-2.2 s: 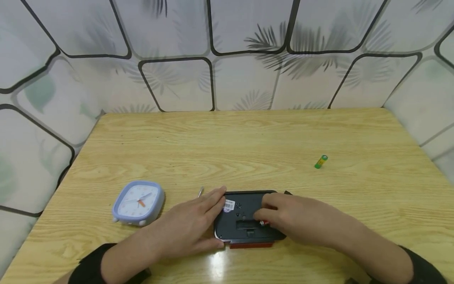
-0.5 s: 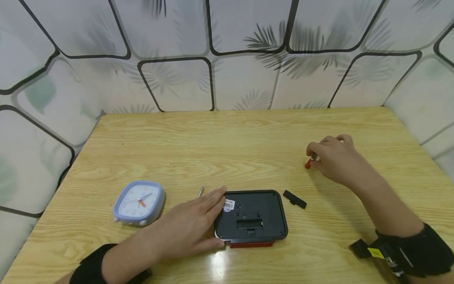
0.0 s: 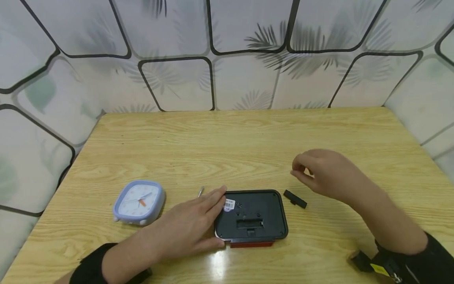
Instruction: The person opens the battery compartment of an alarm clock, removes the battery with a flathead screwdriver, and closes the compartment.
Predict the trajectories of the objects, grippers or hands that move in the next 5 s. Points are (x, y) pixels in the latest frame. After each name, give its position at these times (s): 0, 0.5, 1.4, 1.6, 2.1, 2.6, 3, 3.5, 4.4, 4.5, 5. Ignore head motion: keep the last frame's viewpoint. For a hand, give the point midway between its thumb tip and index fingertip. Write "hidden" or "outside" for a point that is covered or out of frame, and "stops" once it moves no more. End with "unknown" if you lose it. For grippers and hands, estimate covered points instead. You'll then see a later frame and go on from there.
black plastic battery cover: (295, 199) (289, 196) (275, 184) (268, 191) (252, 216) (250, 225) (250, 226) (249, 225) (253, 226) (254, 226) (253, 219)
right hand: (295, 176) (293, 204) (282, 190) (275, 198) (261, 217) (257, 224) (253, 224) (253, 233) (257, 233) (257, 230) (258, 223)

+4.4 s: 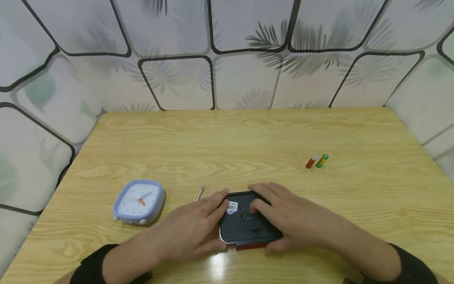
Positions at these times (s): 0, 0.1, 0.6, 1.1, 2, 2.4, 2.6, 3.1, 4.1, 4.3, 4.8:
red alarm clock with black back: (254, 219) (254, 219) (253, 212) (246, 203) (235, 216) (233, 222) (233, 222) (236, 215) (210, 187) (199, 173) (169, 150)
black plastic battery cover: (254, 226) (254, 226) (254, 219) (250, 213) hidden hidden hidden hidden hidden hidden hidden
left hand: (228, 223) (228, 223) (230, 211) (222, 200) (226, 216) (231, 219) (231, 219) (227, 209) (204, 183) (192, 172) (164, 151)
right hand: (257, 233) (257, 230) (258, 223) (255, 215) (250, 214) (247, 221) (245, 219) (250, 217) (251, 192) (258, 188) (305, 156)

